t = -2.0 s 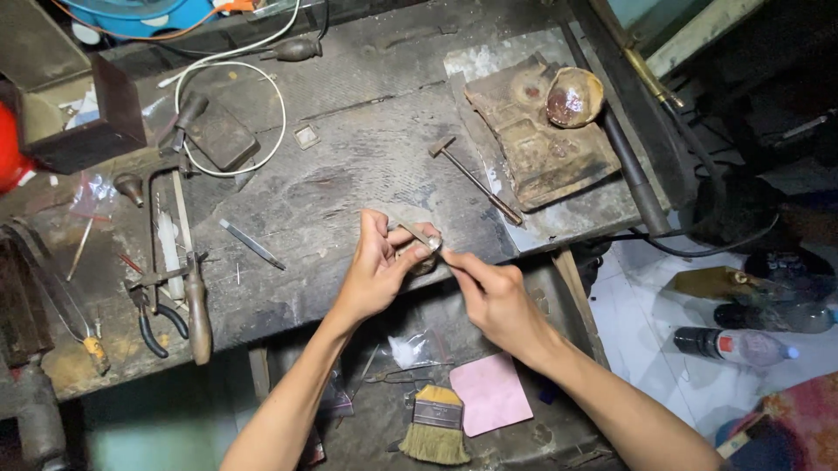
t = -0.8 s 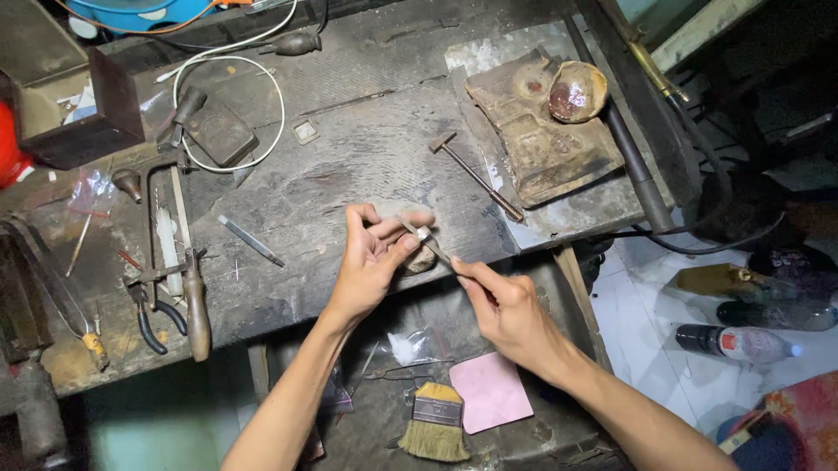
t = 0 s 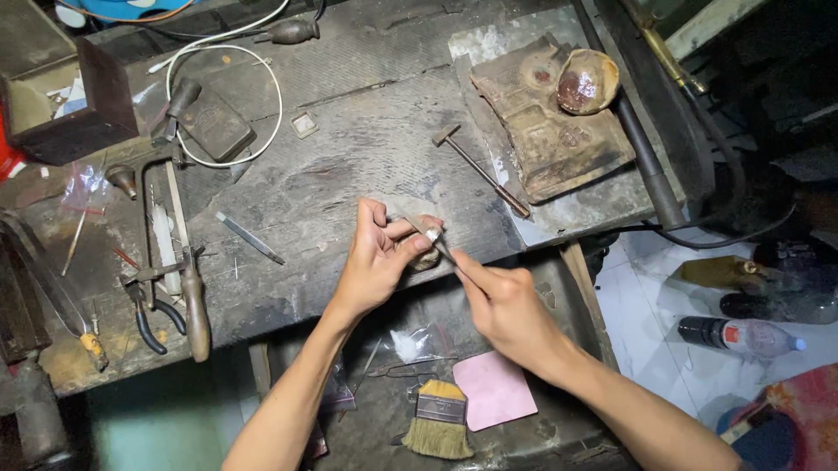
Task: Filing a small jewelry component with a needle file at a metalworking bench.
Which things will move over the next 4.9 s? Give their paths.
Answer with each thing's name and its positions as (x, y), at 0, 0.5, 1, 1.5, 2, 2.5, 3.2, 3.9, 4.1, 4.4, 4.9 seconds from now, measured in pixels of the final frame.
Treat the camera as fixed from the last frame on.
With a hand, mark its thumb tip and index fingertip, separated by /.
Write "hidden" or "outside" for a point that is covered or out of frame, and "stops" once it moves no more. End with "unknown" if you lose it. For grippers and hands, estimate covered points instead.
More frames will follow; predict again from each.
metal needle file: (433, 242) (438, 246) (443, 248) (446, 249) (445, 249) (478, 224) (478, 274) (417, 225) (457, 266) (416, 225) (420, 228)
left hand: (424, 237)/(389, 221) (428, 238)/(392, 225) (432, 239)/(394, 228) (430, 239)/(393, 229) (431, 239)/(394, 224) (415, 233)/(416, 220) (428, 245)/(409, 232) (429, 243)/(401, 203) (430, 242)/(401, 205) stops
right hand: (462, 276)/(446, 260) (469, 286)/(452, 269) (473, 292)/(457, 272) (479, 286)/(465, 268) (478, 279)/(462, 264) (495, 262)/(484, 268) (523, 320)/(509, 303) (456, 261)/(440, 250) (493, 304)/(477, 288) (459, 262)/(439, 253) (462, 264)/(445, 256)

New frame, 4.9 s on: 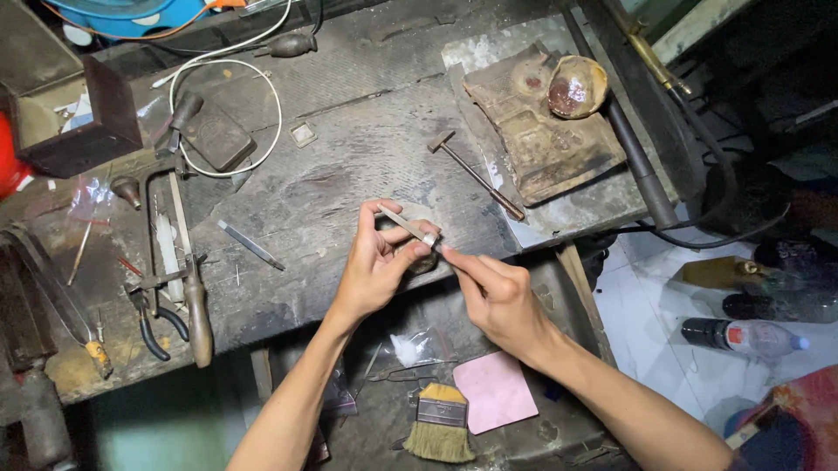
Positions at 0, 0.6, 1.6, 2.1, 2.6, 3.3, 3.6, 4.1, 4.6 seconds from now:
metal needle file: (415, 232) (443, 257) (423, 235) (450, 265) (455, 272) (422, 238) (455, 270) (453, 268) (425, 242)
left hand: (426, 248)/(401, 214) (427, 246)/(398, 217) (424, 246)/(390, 218) (425, 245)/(390, 225) (424, 245)/(384, 238) (427, 246)/(392, 238) (427, 245)/(392, 236) (424, 246)/(387, 241) (427, 249)/(391, 228)
right hand: (457, 267)/(440, 259) (482, 295)/(465, 282) (461, 267)/(443, 260) (491, 302)/(471, 288) (489, 313)/(474, 294) (456, 267)/(436, 257) (494, 313)/(476, 299) (490, 312)/(476, 286) (465, 283)/(445, 272)

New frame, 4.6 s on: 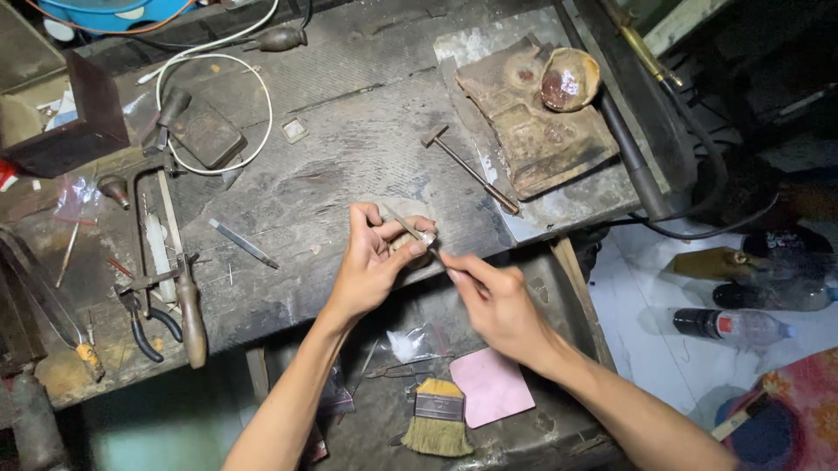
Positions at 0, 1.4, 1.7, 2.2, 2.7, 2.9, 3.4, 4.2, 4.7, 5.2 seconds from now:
metal needle file: (419, 237) (428, 240) (439, 246) (494, 224) (410, 331) (420, 345) (445, 319) (442, 327) (437, 271) (437, 243)
small silver ring: (427, 239) (421, 231) (423, 233) (383, 227) (412, 296) (414, 299) (429, 289) (420, 293) (407, 275) (400, 274)
left hand: (421, 244)/(384, 223) (419, 235)/(386, 217) (419, 236)/(388, 223) (382, 228)/(376, 226) (418, 306)/(409, 305) (422, 312)/(400, 301) (411, 294)/(405, 294) (420, 302)/(421, 287) (405, 288)/(394, 264) (405, 287)/(386, 261)
right hand: (459, 277)/(439, 267) (460, 275)/(443, 263) (475, 280)/(458, 263) (539, 256)/(523, 260) (426, 314)/(420, 303) (430, 314)/(417, 306) (431, 293)/(430, 301) (433, 294)/(429, 307) (446, 274)/(449, 264) (449, 266)/(449, 256)

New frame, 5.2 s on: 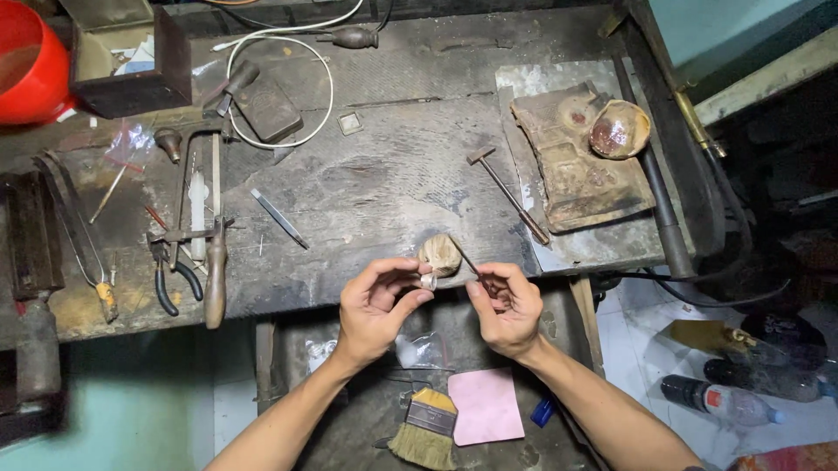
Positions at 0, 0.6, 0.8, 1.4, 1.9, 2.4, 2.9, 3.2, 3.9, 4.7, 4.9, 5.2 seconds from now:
metal needle file: (466, 258) (444, 281) (440, 274) (443, 313) (457, 316) (452, 305) (456, 273) (455, 268) (464, 260) (459, 248) stops
small silver ring: (428, 280) (422, 279) (420, 276) (439, 295) (451, 296) (436, 292) (433, 288) (432, 288) (430, 285) (421, 281) stops
left hand: (430, 293)/(417, 265) (422, 292)/(402, 253) (419, 289)/(400, 254) (434, 306)/(420, 268) (430, 296)/(434, 282) (436, 301)/(433, 280) (431, 301)/(423, 270) (434, 301)/(420, 266) (433, 298)/(419, 264) (417, 282)/(416, 272) (414, 280)/(410, 272) (423, 289)/(416, 277)
right hand: (473, 282)/(476, 273) (465, 288)/(456, 283) (460, 292)/(453, 288) (449, 309)/(445, 297) (454, 301)/(451, 307) (460, 301)/(460, 303) (470, 290)/(471, 283) (472, 287)/(471, 279) (468, 285)/(471, 276) (484, 275)/(475, 264) stops

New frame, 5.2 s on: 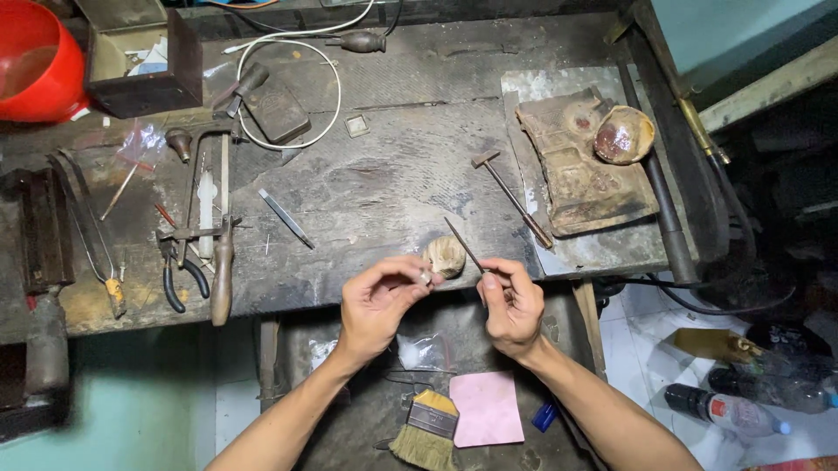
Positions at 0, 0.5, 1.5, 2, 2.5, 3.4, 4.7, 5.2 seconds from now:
metal needle file: (465, 246) (477, 242) (470, 293) (472, 295) (469, 287) (456, 275) (452, 280) (450, 286)
small silver ring: (426, 277) (432, 274) (444, 267) (441, 260) (447, 270) (445, 265) stops
left hand: (427, 287)/(420, 276) (455, 273)/(453, 271) (449, 273)/(443, 261) (443, 260)/(444, 251) (449, 271)/(448, 263) (445, 268)/(444, 262) stops
right hand: (489, 274)/(480, 263) (490, 287)/(480, 266) (473, 345)/(476, 315) (476, 344)/(477, 314) (474, 338)/(474, 309) (461, 322)/(459, 291) (445, 340)/(445, 310) (439, 343)/(440, 319)

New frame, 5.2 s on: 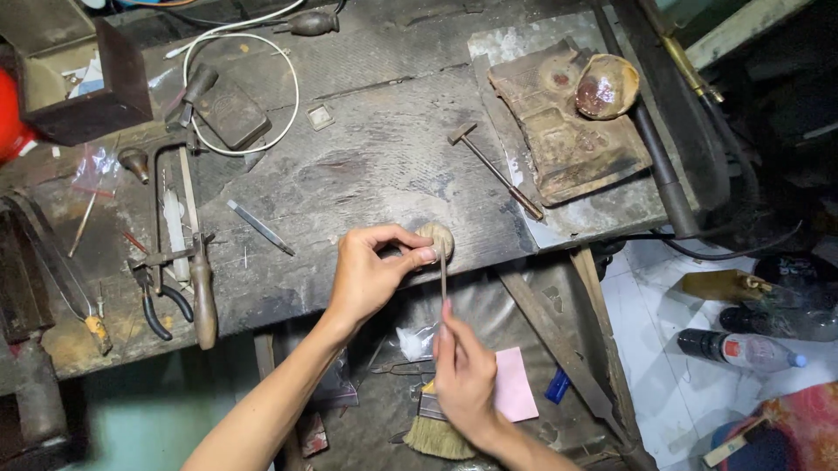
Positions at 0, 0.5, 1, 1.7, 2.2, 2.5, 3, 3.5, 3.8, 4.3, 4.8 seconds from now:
metal needle file: (444, 275) (443, 280) (441, 286) (438, 231) (439, 233) (440, 252) (438, 244) (435, 238) (443, 281) stops
right hand: (440, 335)/(438, 310) (437, 342)/(435, 316) (435, 346)/(436, 320) (438, 291)/(433, 263) (438, 294)/(435, 265) (435, 314)/(431, 287) (441, 304)/(434, 275) (447, 296)/(438, 271) (445, 348)/(441, 321) stops

